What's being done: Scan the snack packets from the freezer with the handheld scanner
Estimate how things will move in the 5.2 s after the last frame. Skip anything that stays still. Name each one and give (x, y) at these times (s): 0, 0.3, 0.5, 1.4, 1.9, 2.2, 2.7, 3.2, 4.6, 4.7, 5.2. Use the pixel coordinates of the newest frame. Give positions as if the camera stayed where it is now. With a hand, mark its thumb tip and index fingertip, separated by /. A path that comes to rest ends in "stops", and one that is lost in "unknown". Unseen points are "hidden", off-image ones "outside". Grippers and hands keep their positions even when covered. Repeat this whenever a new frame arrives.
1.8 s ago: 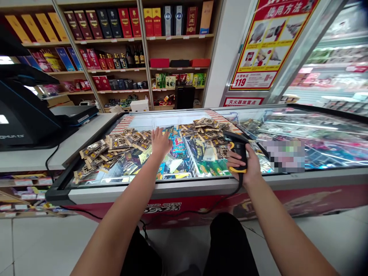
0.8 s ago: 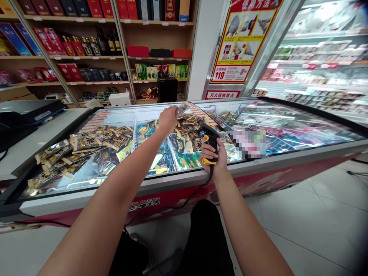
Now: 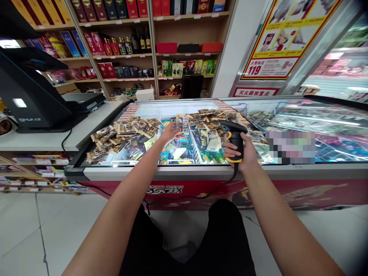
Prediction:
black and yellow handheld scanner: (236, 138) (209, 144) (205, 141) (214, 142) (213, 141) (218, 139) (235, 138) (234, 138) (196, 132) (201, 134) (219, 139)
brown and gold snack packet: (182, 123) (179, 123) (180, 123) (163, 116) (126, 116) hidden hidden hidden hidden hidden hidden
brown and gold snack packet: hidden hidden hidden hidden hidden hidden hidden (189, 120) (173, 118) (171, 115) (127, 119)
left hand: (181, 129)/(180, 123) (180, 128)/(179, 124) (180, 128)/(179, 124) (165, 117)/(168, 112) (134, 120)/(134, 120) (146, 120)/(145, 119) (192, 129)/(189, 121) (184, 121)/(185, 124) (170, 125)/(170, 120) (166, 121)/(168, 116) (137, 122)/(135, 119)
right hand: (238, 132)/(230, 136) (211, 135)/(206, 141) (204, 136)/(202, 142) (215, 135)/(209, 141) (214, 135)/(208, 138) (221, 136)/(213, 137) (241, 136)/(232, 134) (237, 136)/(228, 135) (197, 125)/(192, 133) (203, 127)/(197, 134) (222, 135)/(216, 137)

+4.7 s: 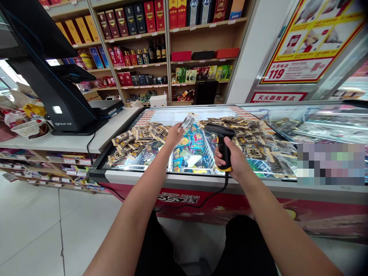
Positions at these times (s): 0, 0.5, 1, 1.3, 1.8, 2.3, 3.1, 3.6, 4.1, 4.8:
black and yellow handheld scanner: (223, 143) (242, 150) (268, 149) (264, 150) (264, 150) (253, 149) (230, 142) (229, 146) (229, 147) (248, 149)
brown and gold snack packet: (187, 122) (144, 125) hidden hidden hidden hidden hidden hidden hidden hidden
brown and gold snack packet: hidden hidden hidden hidden (207, 124) (202, 127) (204, 128) (176, 113) (152, 123) hidden
left hand: (182, 128)/(184, 123) (154, 128)/(152, 125) (189, 135)/(190, 128) (206, 134)/(204, 122) (200, 124)/(203, 124) (194, 131)/(196, 129) (197, 132)/(197, 130) (170, 118)/(173, 113) (156, 124)/(158, 122) (208, 135)/(207, 131)
right hand: (225, 137)/(218, 143) (246, 145)/(238, 147) (270, 144)/(260, 145) (268, 147)/(258, 146) (267, 146)/(256, 146) (254, 142)/(244, 147) (233, 135)/(225, 141) (232, 139)/(226, 145) (231, 140)/(226, 147) (250, 141)/(242, 147)

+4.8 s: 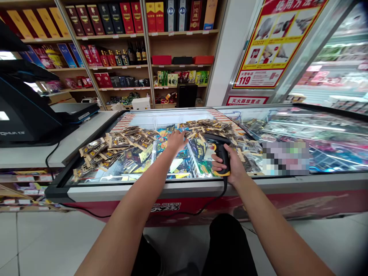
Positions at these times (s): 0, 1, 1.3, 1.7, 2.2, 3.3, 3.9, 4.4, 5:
black and yellow handheld scanner: (221, 151) (199, 151) (200, 152) (202, 152) (203, 151) (207, 150) (237, 151) (235, 151) (208, 147)
brown and gold snack packet: (187, 134) (175, 135) (176, 136) (176, 138) (154, 124) hidden hidden hidden hidden
brown and gold snack packet: hidden hidden hidden hidden hidden hidden (199, 131) (187, 124) (179, 135)
left hand: (187, 138)/(186, 134) (175, 139)/(177, 135) (175, 139)/(175, 132) (176, 140)/(177, 132) (154, 122)/(151, 120) unknown
right hand: (222, 144)/(216, 150) (202, 143)/(194, 149) (203, 143)/(196, 151) (205, 143)/(197, 151) (206, 144)/(202, 153) (211, 144)/(206, 150) (242, 149)/(233, 147) (239, 149)/(230, 147) (211, 141)/(205, 147)

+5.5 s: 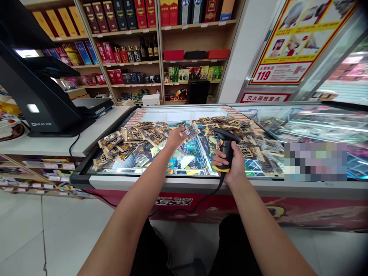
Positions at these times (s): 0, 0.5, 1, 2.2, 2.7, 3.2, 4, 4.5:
black and yellow handheld scanner: (226, 146) (224, 147) (223, 147) (259, 145) (253, 144) (235, 140) stops
brown and gold snack packet: (191, 131) (188, 128) (138, 149) (146, 152) stops
brown and gold snack packet: hidden hidden hidden (210, 131) (194, 125) (197, 132) (196, 132) (190, 127)
left hand: (185, 133)/(187, 129) (180, 133)/(184, 127) (142, 155)/(147, 153) (210, 134)/(211, 135) (191, 128)/(192, 129) (194, 133)/(194, 131) (193, 132)/(193, 130) (188, 132)/(192, 128)
right hand: (231, 139)/(223, 145) (226, 141)/(221, 147) (224, 143)/(222, 146) (264, 141)/(256, 142) (254, 139)/(247, 139) (238, 130)/(230, 138) (236, 134)/(229, 141) (235, 136)/(230, 141)

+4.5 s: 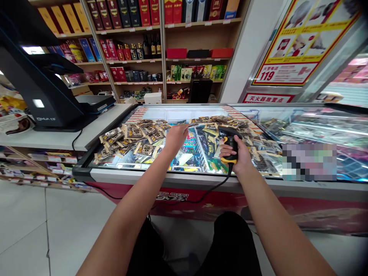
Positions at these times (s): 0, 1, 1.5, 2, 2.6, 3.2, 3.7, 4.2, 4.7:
black and yellow handheld scanner: (231, 141) (255, 141) (254, 140) (247, 139) (225, 132) stops
brown and gold snack packet: hidden hidden (229, 122) (207, 116) (191, 124) (192, 126) (187, 120) hidden hidden
left hand: (187, 130)/(191, 126) (199, 153)/(198, 141) (229, 130)/(234, 125) (205, 124)/(204, 123) (189, 131)/(188, 126) (189, 132)/(187, 127) (181, 125)/(185, 120) unknown
right hand: (232, 135)/(227, 140) (265, 140)/(260, 136) (263, 139)/(257, 136) (254, 135)/(246, 136) (227, 123)/(221, 130) (225, 127)/(220, 134) stops

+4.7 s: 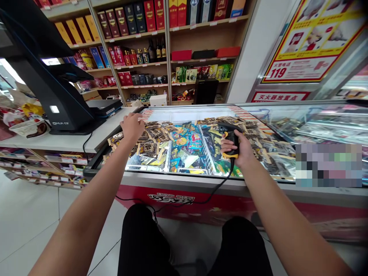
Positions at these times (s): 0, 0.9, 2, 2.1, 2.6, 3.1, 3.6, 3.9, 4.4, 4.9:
black and yellow handheld scanner: (231, 136) (259, 132) (230, 137) (230, 137) (233, 136) (233, 136) (239, 133) (260, 130) (256, 130) (241, 133)
brown and gold snack packet: hidden (224, 128) (196, 128) (196, 127) (193, 128) (130, 160) stops
brown and gold snack packet: hidden hidden hidden hidden hidden hidden hidden hidden (204, 125) (193, 121)
left hand: (143, 122)/(145, 119) (225, 137)/(231, 133) (193, 130)/(192, 127) (193, 130)/(192, 127) (189, 130)/(194, 128) (131, 162)/(137, 159) (161, 173)/(163, 168) (207, 148)/(207, 140) (212, 136)/(212, 131) (191, 120)/(190, 115)
right hand: (232, 130)/(229, 135) (268, 131)/(262, 129) (230, 129)/(225, 136) (230, 129)/(225, 137) (234, 128)/(229, 135) (235, 129)/(227, 135) (249, 130)/(234, 133) (271, 128)/(254, 131) (270, 128)/(253, 129) (246, 126)/(235, 132)

